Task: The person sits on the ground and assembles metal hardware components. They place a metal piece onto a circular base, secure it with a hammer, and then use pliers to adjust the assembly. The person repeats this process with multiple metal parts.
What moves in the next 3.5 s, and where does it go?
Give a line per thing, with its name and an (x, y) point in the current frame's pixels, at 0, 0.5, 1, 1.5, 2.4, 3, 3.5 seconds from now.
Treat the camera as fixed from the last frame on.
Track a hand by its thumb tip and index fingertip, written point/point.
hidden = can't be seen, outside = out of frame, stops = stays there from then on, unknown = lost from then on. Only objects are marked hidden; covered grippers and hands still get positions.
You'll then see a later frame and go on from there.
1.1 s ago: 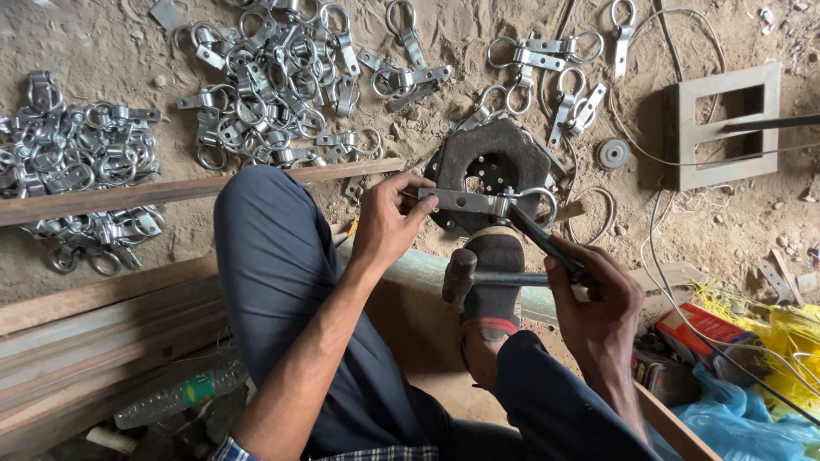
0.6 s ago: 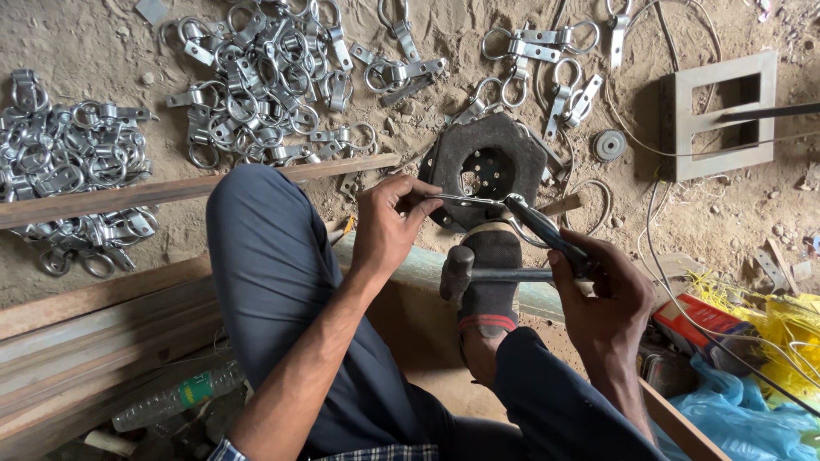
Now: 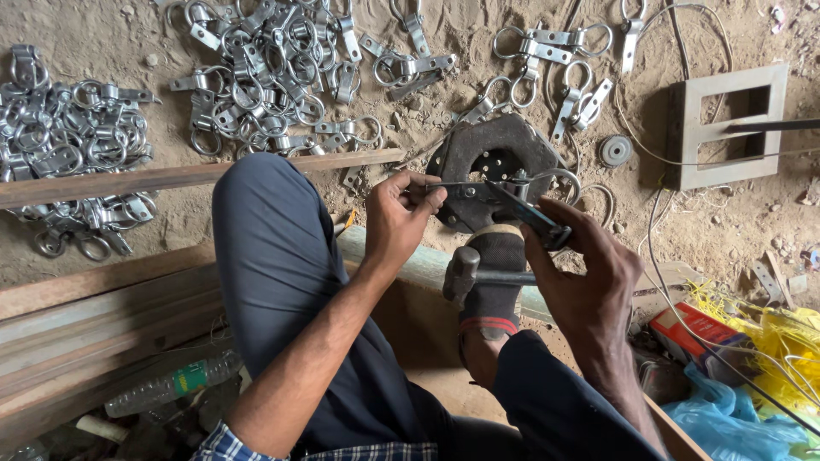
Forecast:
steel strap with ring: (506, 183) (497, 173) (491, 175) (490, 172) (485, 171) (506, 160) (517, 178)
dark metal punch: (527, 214) (498, 202) (483, 188) (481, 187) (473, 189) (485, 189) (487, 191)
left hand: (445, 193)/(438, 185) (440, 187)/(435, 175) (443, 188)/(438, 175) (443, 190)/(439, 176) (445, 194)/(441, 180) (471, 201)/(473, 167) (473, 203)/(474, 173)
right hand: (527, 233)/(545, 202) (501, 215)/(511, 176) (486, 200)/(493, 161) (488, 200)/(497, 164) (479, 205)/(487, 166) (469, 208)/(486, 147) (511, 305)/(519, 274)

